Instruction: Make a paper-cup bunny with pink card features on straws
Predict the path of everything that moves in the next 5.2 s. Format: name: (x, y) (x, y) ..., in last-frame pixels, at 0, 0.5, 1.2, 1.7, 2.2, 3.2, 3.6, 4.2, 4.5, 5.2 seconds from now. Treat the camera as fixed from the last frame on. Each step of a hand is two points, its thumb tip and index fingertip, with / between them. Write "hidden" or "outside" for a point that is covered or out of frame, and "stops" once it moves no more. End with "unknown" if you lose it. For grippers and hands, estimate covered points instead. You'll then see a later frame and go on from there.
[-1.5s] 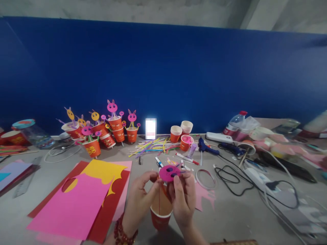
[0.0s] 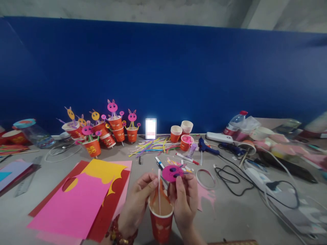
red paper cup with straws: (161, 219) (161, 219) (160, 223) (160, 223) (160, 224) (163, 223) (164, 223) (154, 187) (151, 180) (152, 179)
pink card bunny face: hidden (172, 174) (162, 176) (162, 178) (162, 176) (162, 178) (163, 178) (169, 211) (167, 215) (166, 215)
left hand: (160, 179)/(158, 182) (160, 180)/(159, 180) (162, 185)/(161, 176) (162, 187)/(162, 175) (162, 186)/(162, 175) (164, 183)/(165, 180) (165, 184)/(166, 182) (167, 209)/(173, 203) (166, 206)/(172, 201) (164, 204)/(172, 200)

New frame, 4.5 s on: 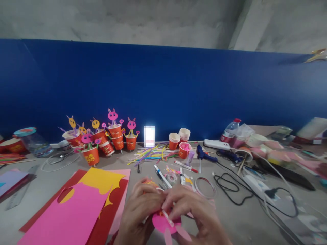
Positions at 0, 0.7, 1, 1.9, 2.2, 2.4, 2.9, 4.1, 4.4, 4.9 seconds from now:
red paper cup with straws: (149, 187) (150, 186) (150, 187) (151, 188) (151, 190) (151, 189) (162, 229) (137, 199) (138, 195) (137, 191)
pink card bunny face: (166, 222) (163, 222) (164, 223) (166, 221) (165, 221) (164, 219) (157, 189) (138, 167) stops
left hand: (164, 214)/(170, 208) (162, 212)/(170, 207) (162, 214)/(169, 208) (163, 213)/(167, 207) (165, 215)/(167, 207) (165, 216)/(167, 209) (159, 197)/(161, 190) (133, 185)/(131, 179) (137, 183)/(129, 174) (138, 191)/(126, 173)
right hand: (169, 222)/(171, 226) (171, 224)/(166, 230) (171, 225)/(167, 227) (172, 223)/(168, 223) (174, 221)/(171, 227) (174, 219)/(169, 225) (178, 208)/(172, 172) (170, 213)/(168, 212) (169, 217)/(165, 220) (164, 223)/(161, 226)

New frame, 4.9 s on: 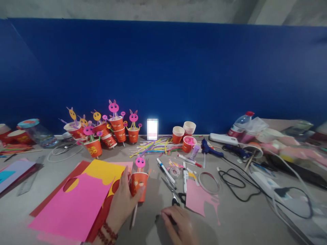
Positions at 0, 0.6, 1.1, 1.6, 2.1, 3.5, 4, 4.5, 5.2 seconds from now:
red paper cup with straws: (139, 186) (139, 181) (135, 178) (133, 176) stops
pink card bunny face: (140, 162) (142, 159) (136, 157) stops
bright pink card sheet: (73, 206) (73, 206) (73, 206) (73, 206) (73, 206) (92, 177) (156, 210) (156, 221) (157, 224)
left hand: (140, 184)/(128, 166) (140, 184)/(130, 165) (137, 181)/(126, 165) (132, 188)/(125, 174) (138, 212)/(141, 221) (91, 224)/(99, 209) (130, 205)/(127, 181) (147, 220)/(147, 228) (146, 216)/(145, 215)
right hand: (166, 216)/(162, 218) (167, 217)/(163, 220) (167, 217)/(163, 221) (191, 212)/(188, 197) (188, 209)/(185, 198) (178, 209)/(171, 195) (175, 201)/(171, 197) (175, 212)/(171, 213) (174, 210)/(171, 207)

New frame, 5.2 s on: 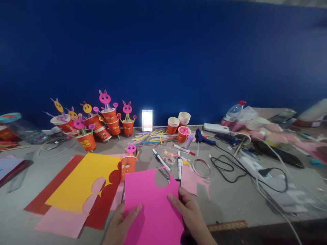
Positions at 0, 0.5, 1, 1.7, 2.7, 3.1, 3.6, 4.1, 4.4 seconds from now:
bright pink card sheet: (153, 208) (153, 205) (153, 209) (152, 210) (151, 211) (151, 210) (150, 209) (153, 210) (157, 223)
left hand: (142, 202)/(142, 201) (142, 203)/(143, 201) (143, 204)/(144, 206) (139, 204)/(139, 202) (139, 202)/(138, 202) (139, 205)/(138, 204) (138, 205)/(137, 205) (128, 191)/(120, 173) (163, 192)/(164, 200)
right hand: (169, 195)/(166, 192) (169, 194)/(167, 195) (169, 197)/(166, 191) (169, 190)/(170, 193) (175, 195)/(168, 189) (173, 197)/(166, 192) (170, 197)/(166, 185) (168, 196)/(167, 180) (164, 199)/(164, 182)

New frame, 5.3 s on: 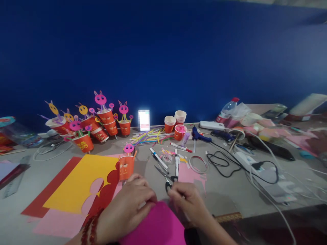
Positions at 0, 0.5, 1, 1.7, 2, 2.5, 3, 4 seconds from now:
bright pink card sheet: (156, 226) (157, 181) (154, 154) (165, 147) (161, 143) (169, 154) (168, 155) (171, 159)
black-handled scissors: (168, 181) (175, 188) (182, 194) (165, 192) (166, 191) (165, 185) (163, 185) (161, 189)
left hand: (152, 200)/(155, 206) (127, 175)/(124, 176) (136, 172)/(136, 166) (149, 164)/(148, 160) (148, 162)/(145, 159) (155, 166)/(155, 163) (153, 168)/(153, 163) (155, 172)/(156, 166)

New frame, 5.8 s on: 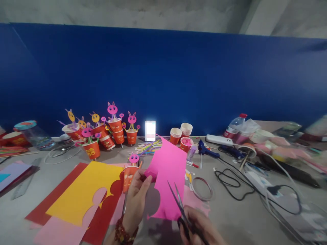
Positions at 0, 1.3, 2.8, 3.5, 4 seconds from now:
bright pink card sheet: (168, 178) (169, 190) (177, 188) (175, 190) (128, 178)
black-handled scissors: hidden (174, 211) (171, 209) (170, 209) (155, 226)
left hand: (151, 175)/(149, 173) (150, 180)/(147, 179) (156, 185)/(159, 184) (159, 194)/(164, 198) (112, 192)/(107, 183)

